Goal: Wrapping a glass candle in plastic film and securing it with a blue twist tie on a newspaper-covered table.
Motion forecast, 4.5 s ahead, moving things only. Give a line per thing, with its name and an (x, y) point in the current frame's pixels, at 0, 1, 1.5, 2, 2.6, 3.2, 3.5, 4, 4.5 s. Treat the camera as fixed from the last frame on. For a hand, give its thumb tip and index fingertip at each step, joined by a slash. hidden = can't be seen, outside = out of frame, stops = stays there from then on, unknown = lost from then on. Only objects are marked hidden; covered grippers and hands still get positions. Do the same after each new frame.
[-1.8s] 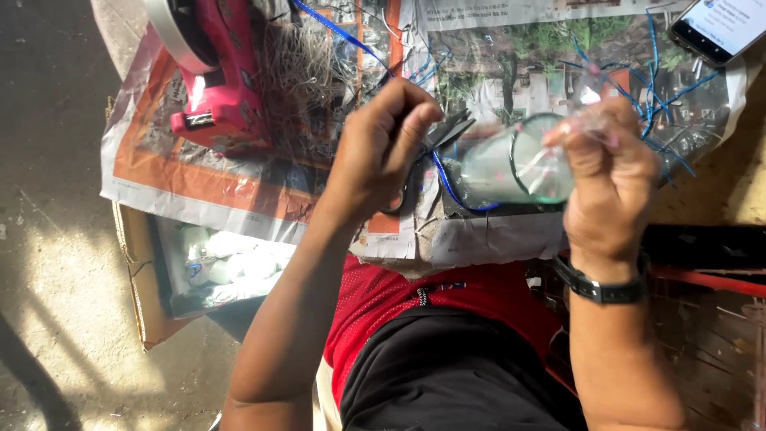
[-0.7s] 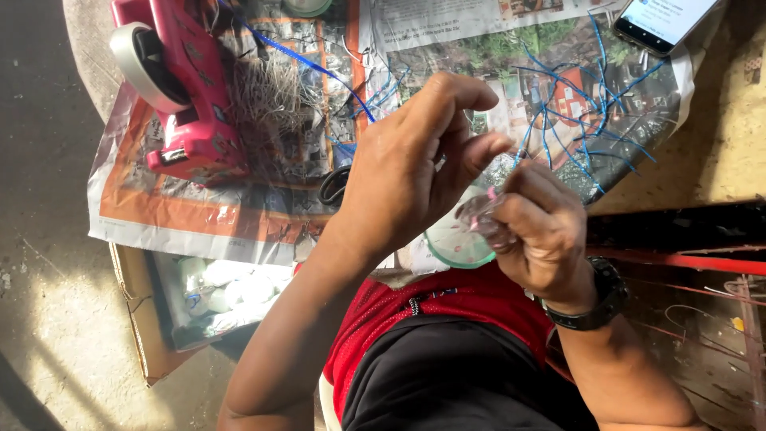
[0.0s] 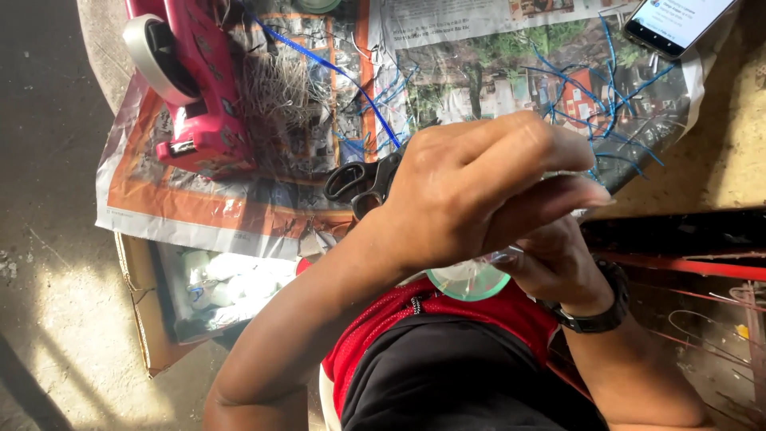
glass candle wrapped in clear plastic film: (467, 273) (466, 186) (458, 179) (480, 360) (469, 146) (467, 140) (479, 144) (486, 148) (490, 160)
short piece of blue twine: hidden hidden (438, 182) (517, 240) (506, 157) (489, 173) (486, 177) (479, 138) (492, 159)
left hand: (590, 189)/(572, 166) (463, 141)/(448, 147) (409, 202)/(417, 215) (497, 211)/(488, 207) (478, 201)/(493, 199) (508, 194)/(504, 199) (494, 214)/(489, 221) (441, 140)/(437, 148) (486, 168)/(476, 163)
right hand: (496, 249)/(479, 239) (495, 160)/(494, 165) (484, 139)/(488, 148) (576, 305)/(539, 300) (540, 119)/(531, 139) (529, 134)/(514, 145) (524, 123)/(512, 139) (518, 123)/(517, 133) (513, 132)/(513, 143)

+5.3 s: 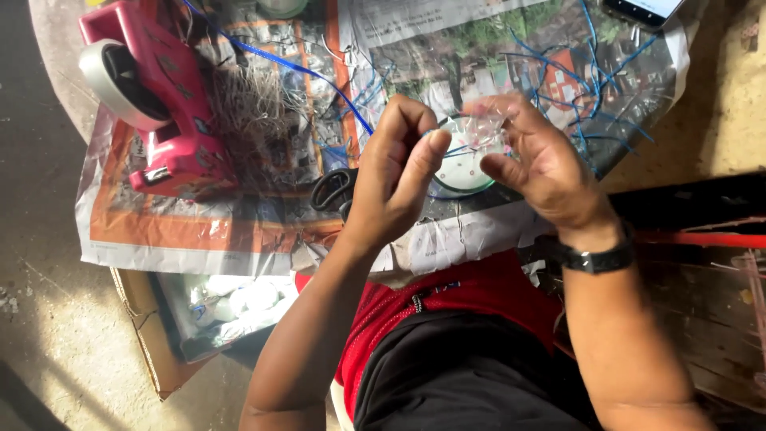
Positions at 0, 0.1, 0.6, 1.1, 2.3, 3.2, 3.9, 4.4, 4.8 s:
glass candle wrapped in clear plastic film: (463, 156) (461, 159) (450, 141) (449, 165) (450, 155) (468, 161) (465, 165) stops
short piece of blue twine: (461, 151) (459, 151) (463, 157) (440, 163) (460, 171) (473, 160) (427, 233) (444, 170) (476, 138)
left hand: (441, 134)/(428, 146) (441, 130)/(427, 144) (488, 200)/(472, 204) (377, 158)/(376, 173) (451, 182)/(428, 207) (471, 163)/(467, 135) (458, 187)/(468, 181) (470, 126)/(464, 128) (469, 135)/(467, 131)
right hand: (485, 158)/(472, 120) (481, 158)/(459, 128) (469, 121)/(457, 139) (472, 150)/(460, 156) (496, 183)/(489, 172) (479, 150)/(473, 153) (489, 136)/(485, 139) stops

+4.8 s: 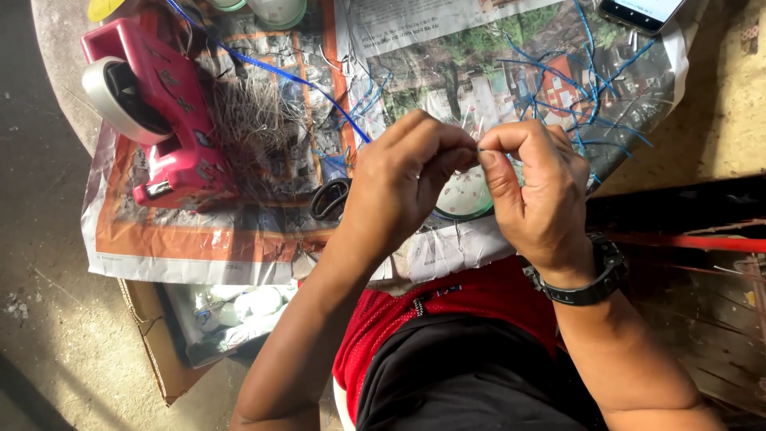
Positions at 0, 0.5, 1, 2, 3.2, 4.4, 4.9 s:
short piece of blue twine: (476, 151) (467, 127) (484, 167) (476, 252) (473, 151) (477, 192) (480, 173)
left hand: (469, 149)/(467, 145) (464, 151)/(454, 169) (466, 153)/(449, 167) (487, 183)/(481, 179) (469, 167)/(461, 163) (445, 158)/(428, 166) (445, 148)/(412, 155)
right hand: (488, 151)/(487, 148) (466, 174)/(484, 147) (501, 171)/(501, 178) (491, 175)/(493, 147) (487, 161)/(483, 155) (520, 240)/(527, 239) (539, 174)/(534, 176)

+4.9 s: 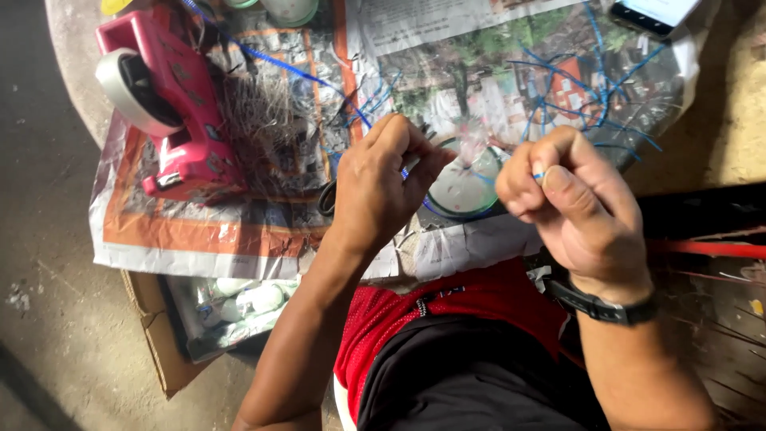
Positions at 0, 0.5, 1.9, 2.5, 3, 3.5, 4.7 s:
short piece of blue twine: (486, 180) (502, 209) (477, 262) (471, 161) (468, 159) (484, 168) (472, 169)
left hand: (451, 153)/(418, 160) (460, 148)/(425, 151) (456, 149)/(461, 146) (485, 214)/(476, 215) (478, 153)/(471, 153) (482, 170)/(480, 169) (419, 138)/(402, 148)
right hand: (547, 182)/(541, 184) (597, 308)/(578, 296) (480, 234)/(470, 221) (454, 156)/(457, 163) (482, 162)/(479, 164) (495, 154)/(488, 160) (544, 168)/(542, 176)

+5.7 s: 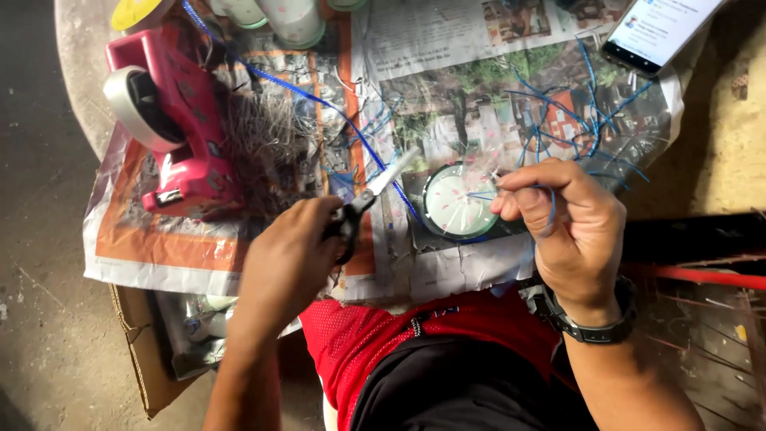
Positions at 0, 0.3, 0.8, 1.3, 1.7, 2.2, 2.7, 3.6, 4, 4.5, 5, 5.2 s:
short piece of blue twine: (515, 192) (561, 176) (537, 184) (523, 185) (573, 198) hidden hidden hidden hidden hidden hidden hidden
black-handled scissors: (357, 208) (357, 257) (460, 281) (458, 269) (463, 289) (347, 218) (323, 211) (320, 218) stops
long shiny blue ribbon: (343, 115) (343, 115) (343, 115) (343, 115) (343, 115) (343, 115) (353, 123) (343, 134) (334, 151) (348, 160) (361, 153) (363, 160)
left hand: (333, 246)/(338, 208) (377, 308)/(382, 254) (456, 345)/(473, 294) (453, 326)/(475, 295) (451, 351)/(472, 303) (326, 267)/(327, 198) (292, 234)/(296, 236) (457, 132)/(445, 137) (470, 206)/(474, 193) (462, 202)/(458, 198) (473, 169)/(462, 167) (462, 174)/(457, 174)
right hand: (526, 187)/(508, 183) (558, 176)/(546, 171) (574, 185)/(563, 183) (568, 191)/(561, 187) (597, 191)/(582, 197) (487, 175)/(487, 139) (498, 222)/(510, 205) (515, 142)/(525, 146) (494, 203)/(493, 204) (471, 191)/(453, 166) (491, 177)/(486, 177) (489, 176)/(484, 173)

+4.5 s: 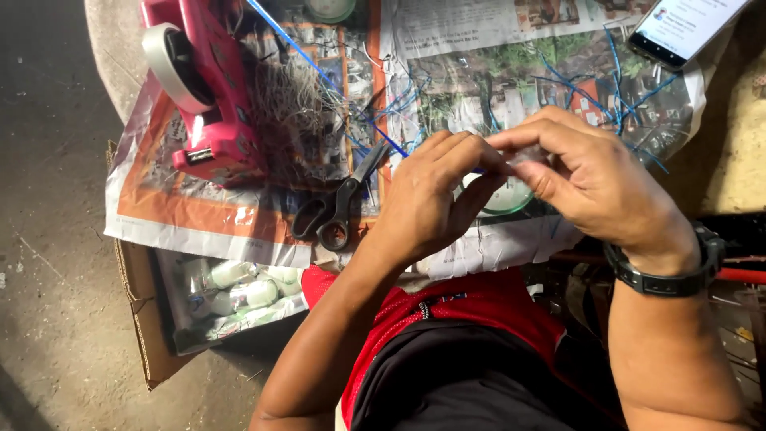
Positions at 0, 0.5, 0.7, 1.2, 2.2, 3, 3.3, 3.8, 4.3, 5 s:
glass candle wrapped in clear plastic film: (503, 186) (503, 186) (503, 186) (503, 186) (496, 173) (498, 168) (498, 168) (497, 167) (499, 192) (493, 188)
long shiny blue ribbon: (383, 134) (395, 128) (398, 135) (386, 126) (388, 141) (374, 168) (368, 157) (374, 164) (365, 148) (346, 141)
left hand: (501, 178)/(497, 175) (512, 147)/(502, 144) (503, 150)/(499, 149) (525, 158)/(509, 154) (500, 163)/(499, 162) (481, 204)/(466, 206) (509, 219)/(474, 211) (508, 204)/(476, 210) (475, 135)/(442, 167) (454, 128)/(426, 143)
right hand: (509, 169)/(490, 144) (526, 158)/(519, 159) (524, 158)/(518, 155) (528, 152)/(528, 159) (516, 185)/(530, 159) (539, 184)/(532, 130) (508, 165)/(512, 121) (513, 160)/(500, 147) (542, 184)/(523, 187) (539, 188)/(527, 186)

